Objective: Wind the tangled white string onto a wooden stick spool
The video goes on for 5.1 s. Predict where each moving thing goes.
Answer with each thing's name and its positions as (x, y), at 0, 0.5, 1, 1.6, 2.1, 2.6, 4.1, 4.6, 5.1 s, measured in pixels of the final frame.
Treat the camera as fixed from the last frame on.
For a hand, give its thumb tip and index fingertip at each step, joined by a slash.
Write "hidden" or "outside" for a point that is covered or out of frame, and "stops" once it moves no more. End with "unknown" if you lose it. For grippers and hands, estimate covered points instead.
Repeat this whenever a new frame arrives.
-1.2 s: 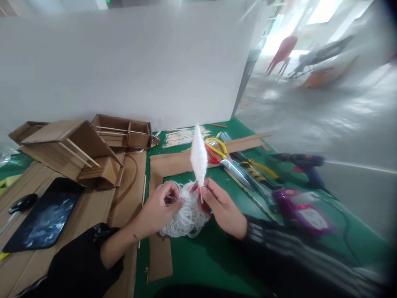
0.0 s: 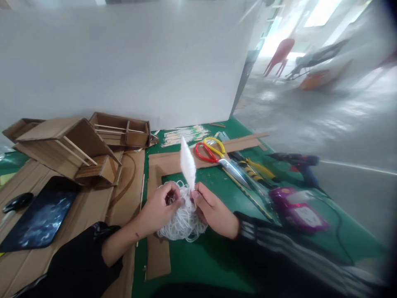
wooden stick spool wound with white string: (188, 164) (196, 160) (198, 159) (191, 162) (191, 162) (190, 163) (209, 168) (201, 194) (177, 201)
tangled bundle of white string: (182, 217) (182, 214) (182, 211) (182, 214) (176, 213) (181, 218) (183, 220) (182, 224) (180, 232)
left hand: (183, 199)/(179, 199) (163, 194)/(174, 192) (166, 196)/(171, 196) (175, 188)/(176, 189) (168, 182)/(166, 181) (177, 201)/(183, 201) (183, 202)/(179, 172) (179, 203)/(180, 178) (189, 219)/(192, 193)
right hand: (192, 190)/(195, 202) (200, 184)/(204, 197) (201, 182)/(203, 194) (198, 187)/(200, 199) (198, 187)/(199, 199) (198, 190)/(200, 201) (226, 190)/(225, 199) (236, 196)/(228, 197) (203, 202)/(207, 212)

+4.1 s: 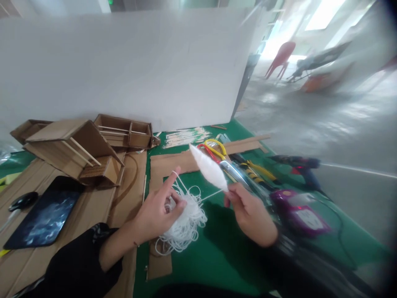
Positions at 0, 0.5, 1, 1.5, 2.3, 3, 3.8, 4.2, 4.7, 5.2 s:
wooden stick spool wound with white string: (210, 170) (202, 195) (179, 201) (162, 215) (119, 208) (143, 195) (165, 167) (161, 171) (170, 169) (168, 166)
tangled bundle of white string: (184, 220) (183, 224) (182, 232) (184, 232) (180, 218) (184, 222) (184, 221) (184, 221) (184, 221) (183, 218)
left hand: (185, 203)/(180, 173) (181, 204)/(182, 179) (190, 219)/(193, 194) (192, 222)/(194, 211) (162, 196)/(160, 191) (184, 199)/(183, 177) (174, 177)/(187, 181) (178, 176)/(185, 188) (169, 185)/(163, 209) (170, 179)/(172, 177)
right hand: (228, 192)/(226, 200) (237, 197)/(229, 198) (205, 203)/(208, 213) (199, 200)/(192, 192) (226, 186)/(219, 186) (194, 188)/(185, 188) (205, 174)/(196, 169) (203, 177)/(194, 173) (208, 169)/(204, 170) (205, 175)/(203, 177)

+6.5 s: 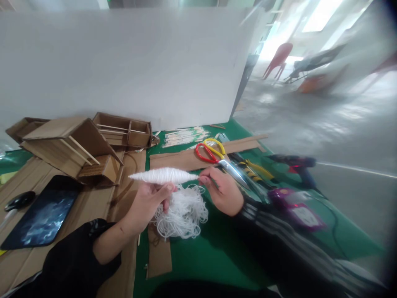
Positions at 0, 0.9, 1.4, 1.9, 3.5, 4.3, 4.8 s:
wooden stick spool wound with white string: (165, 176) (164, 182) (168, 184) (161, 177) (160, 187) (163, 182) (166, 181)
tangled bundle of white string: (182, 212) (175, 217) (176, 225) (179, 219) (178, 222) (183, 219) (183, 218)
left hand: (172, 183)/(173, 192) (172, 186)/(169, 191) (178, 186)/(171, 192) (167, 179)/(168, 196) (168, 192)/(169, 205) (172, 187)/(167, 211) (175, 188)/(176, 199)
right hand: (202, 176)/(200, 182) (181, 210)/(178, 209) (180, 214)/(180, 213) (189, 205)/(188, 201) (186, 216)/(182, 211) (201, 185)/(201, 184) (204, 182)/(201, 183)

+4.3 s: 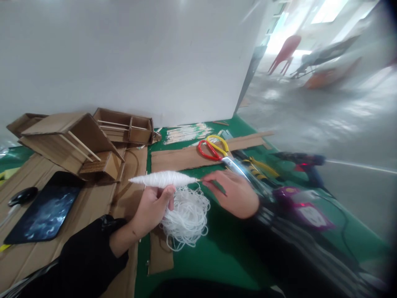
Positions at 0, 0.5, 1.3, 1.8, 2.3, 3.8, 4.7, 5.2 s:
wooden stick spool wound with white string: (165, 180) (168, 178) (180, 165) (181, 172) (178, 186) stops
tangled bundle of white string: (185, 217) (186, 217) (188, 209) (189, 207) (188, 209) (195, 214) (200, 217) (202, 218)
left hand: (174, 184)/(169, 209) (177, 186)/(179, 197) (188, 220)/(180, 196) (174, 220)/(187, 221) (175, 225)/(184, 224) (199, 262)/(199, 227) (195, 220)/(198, 217) (193, 220)/(196, 219)
right hand: (204, 183)/(204, 182) (207, 179)/(204, 181) (211, 172)/(208, 174) (207, 175)/(206, 177) (208, 220)/(193, 210) (213, 238)/(212, 235) (226, 239)/(218, 239) (224, 228)/(208, 222)

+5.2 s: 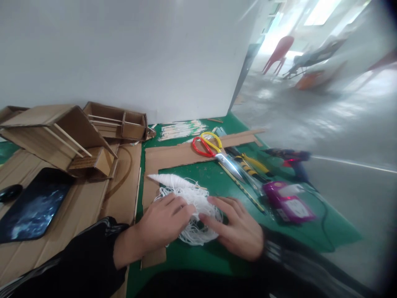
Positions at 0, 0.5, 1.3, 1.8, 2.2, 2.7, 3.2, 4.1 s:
wooden stick spool wound with white string: (172, 181) (172, 181) (172, 181) (172, 181) (172, 181) (172, 181) (169, 184) (178, 166)
tangled bundle of white string: (194, 212) (195, 213) (192, 210) (184, 211) (184, 210) (182, 213) (181, 216) hidden
left hand: (186, 214)/(189, 213) (195, 220)/(195, 217) (188, 218)/(189, 221) (198, 240)/(198, 209) (195, 238)/(196, 198) unknown
right hand: (215, 221)/(201, 215) (215, 220)/(205, 221) (206, 208)/(214, 223) (208, 219)/(201, 206) (195, 209)/(197, 214) (209, 189)/(204, 185) (202, 182)/(199, 185) (209, 165)/(205, 167)

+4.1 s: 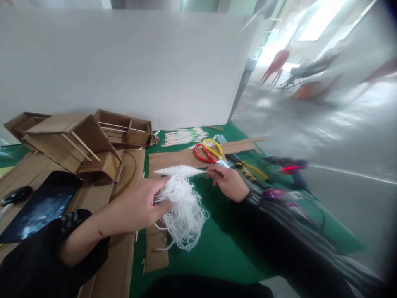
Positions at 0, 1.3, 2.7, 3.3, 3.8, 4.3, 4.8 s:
wooden stick spool wound with white string: (181, 171) (176, 188) (164, 183) (173, 159) (173, 156) (176, 148) (170, 166)
tangled bundle of white string: hidden (182, 214) (186, 197) stops
right hand: (211, 171)/(207, 173) (197, 184)/(196, 188) (201, 180)/(190, 169) (212, 170)/(203, 166) (212, 171)/(203, 164) (210, 174)/(202, 171) (210, 176)/(206, 194)

